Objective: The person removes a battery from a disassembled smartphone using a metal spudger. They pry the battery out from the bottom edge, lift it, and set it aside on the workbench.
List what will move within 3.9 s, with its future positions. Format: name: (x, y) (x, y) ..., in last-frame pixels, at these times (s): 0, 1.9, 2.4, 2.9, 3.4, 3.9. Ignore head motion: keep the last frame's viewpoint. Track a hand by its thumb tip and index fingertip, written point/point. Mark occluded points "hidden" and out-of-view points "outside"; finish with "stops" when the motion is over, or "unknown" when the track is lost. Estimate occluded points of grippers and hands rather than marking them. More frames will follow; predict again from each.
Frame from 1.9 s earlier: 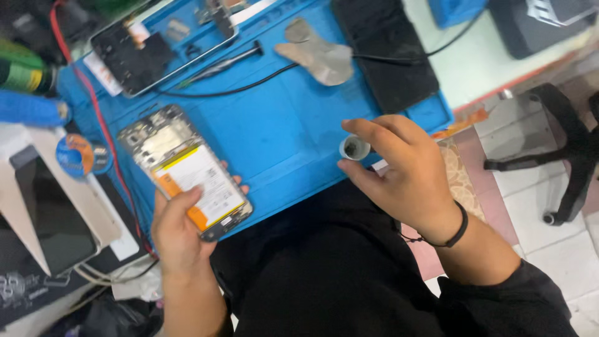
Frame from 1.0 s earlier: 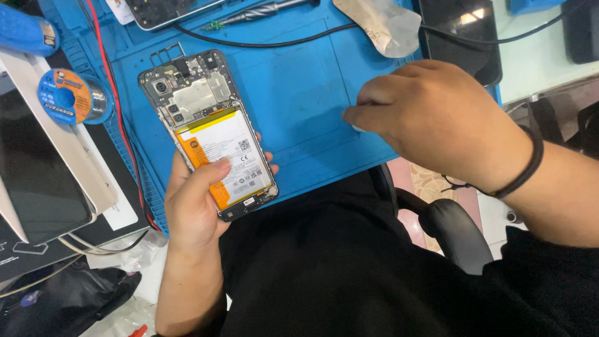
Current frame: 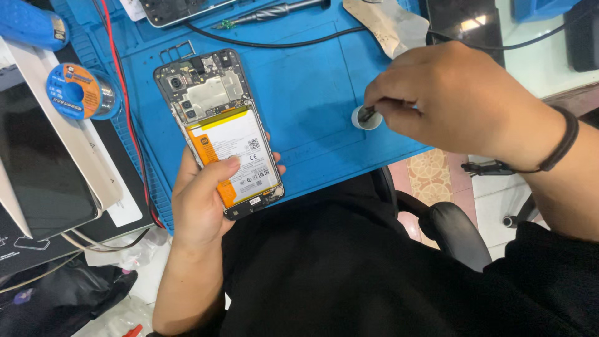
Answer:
opened smartphone with orange and white battery: (220, 135) (245, 137) (246, 145) (242, 136) (235, 134) (247, 135)
small metal scalpel blade: (367, 112) hidden hidden hidden (318, 119) (310, 108)
left hand: (231, 162)/(235, 121) (256, 141)/(260, 110) (266, 144)/(269, 116) (252, 149)/(256, 111) (245, 155)/(251, 119) (254, 163)/(261, 128)

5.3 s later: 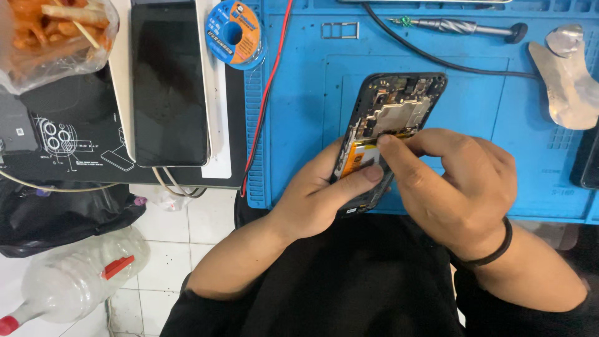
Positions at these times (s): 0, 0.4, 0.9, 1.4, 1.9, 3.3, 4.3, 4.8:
opened smartphone with orange and white battery: (386, 140) (385, 141) (383, 141) (387, 141) (392, 138) (376, 145) (376, 140) (373, 136)
left hand: (373, 173)/(386, 139) (373, 172)/(387, 139) (371, 168)/(388, 140) (374, 169)/(392, 137) (378, 166)/(395, 131) (369, 162)/(386, 135) (372, 160)/(388, 133) (372, 155)/(389, 132)
right hand: (398, 149)/(384, 135) (401, 149)/(386, 136) (417, 146)/(399, 134) (431, 147)/(412, 136) (443, 150)/(423, 133) (406, 134)/(423, 64) (404, 128)/(415, 81) (407, 119)/(406, 77)

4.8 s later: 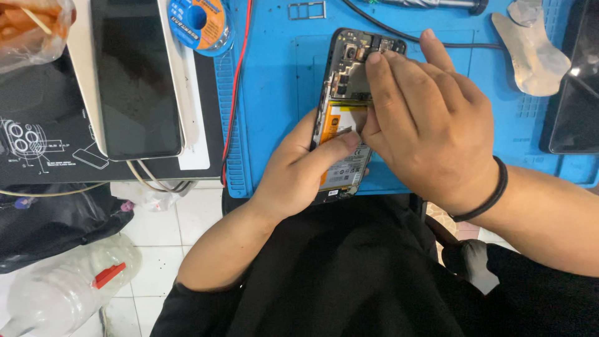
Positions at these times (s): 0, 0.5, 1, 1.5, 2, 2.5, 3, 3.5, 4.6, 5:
opened smartphone with orange and white battery: (348, 116) (344, 114) (351, 116) (351, 116) (353, 116) (352, 116) (346, 144) (358, 99) (418, 86) (429, 103)
left hand: (348, 136)/(365, 112) (343, 129)/(357, 107) (346, 133)/(361, 110) (347, 134)/(361, 114) (347, 130)/(362, 110) (348, 134)/(361, 107) (271, 130)/(369, 110) (382, 161)/(354, 67) (368, 143)/(382, 106) (371, 146)/(382, 115)
right hand: (379, 96)/(372, 52) (377, 91)/(372, 49) (372, 107)/(385, 23) (373, 108)/(382, 29) (367, 104)/(384, 30) (350, 101)/(387, 39) (374, 122)/(422, 90) (412, 111)/(407, 104) (371, 153)/(384, 134) (370, 155)/(384, 140)

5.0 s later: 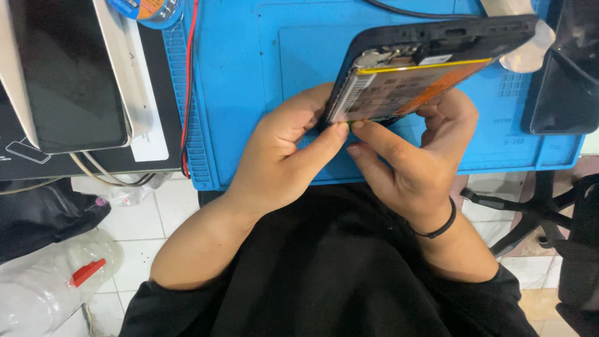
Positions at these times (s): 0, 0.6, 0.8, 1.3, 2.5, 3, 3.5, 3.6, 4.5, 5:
opened smartphone with orange and white battery: (407, 82) (414, 87) (412, 85) (401, 55) (427, 91) (443, 92) (447, 95) (448, 99) (424, 100) (419, 106)
left hand: (346, 131)/(357, 96) (332, 135)/(340, 95) (333, 137)/(337, 102) (349, 145)/(350, 73) (384, 224)/(390, 131) (373, 230)/(379, 135) (357, 233)/(366, 132) (354, 231)/(364, 134) (333, 221)/(338, 128) (332, 214)/(336, 128)
right hand: (348, 140)/(360, 124) (354, 137)/(360, 126) (351, 138)/(361, 125) (358, 144)/(381, 113) (397, 188)/(427, 156) (384, 210)/(429, 168) (374, 218)/(432, 178) (371, 217)/(433, 178) (352, 213)/(428, 177) (351, 213)/(411, 181)

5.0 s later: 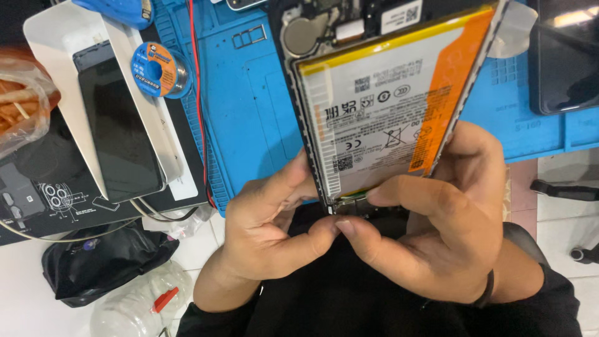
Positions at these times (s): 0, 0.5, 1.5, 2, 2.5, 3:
opened smartphone with orange and white battery: (384, 117) (416, 134) (378, 109) (376, 111) (380, 117) (386, 121)
left hand: (333, 226)/(306, 151) (335, 199)/(325, 156) (328, 199)/(308, 131) (329, 195)/(306, 133) (330, 197)/(305, 137) (330, 204)/(315, 143)
right hand: (340, 223)/(384, 186) (354, 184)/(366, 185) (352, 191)/(378, 160) (352, 196)/(379, 167) (351, 198)/(379, 176) (351, 196)/(376, 181)

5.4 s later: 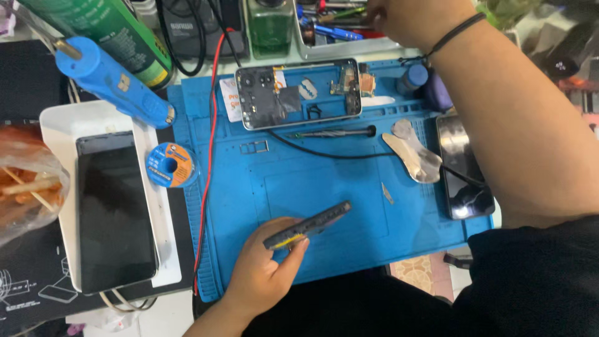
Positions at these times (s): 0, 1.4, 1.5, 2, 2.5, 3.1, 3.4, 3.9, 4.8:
opened smartphone with orange and white battery: (307, 227) (286, 214) (284, 209) (272, 197) (279, 196) (305, 199) (308, 196) (311, 194) (316, 193)
curved metal tweezers: hidden (441, 66) (465, 124) (422, 183) (396, 210) (361, 224) (349, 225) stops
left hand: (305, 244)/(303, 229) (302, 245)/(302, 226) (303, 244)/(301, 218) (300, 239)/(291, 206) (301, 241)/(289, 205) (307, 242)/(301, 211) stops
right hand: (374, 32)/(369, 18) (429, 90)/(432, 81) (434, 140)/(442, 121) (445, 200)/(420, 182) (383, 218)/(387, 206) (361, 225)/(367, 215) (352, 225)/(356, 219) stops

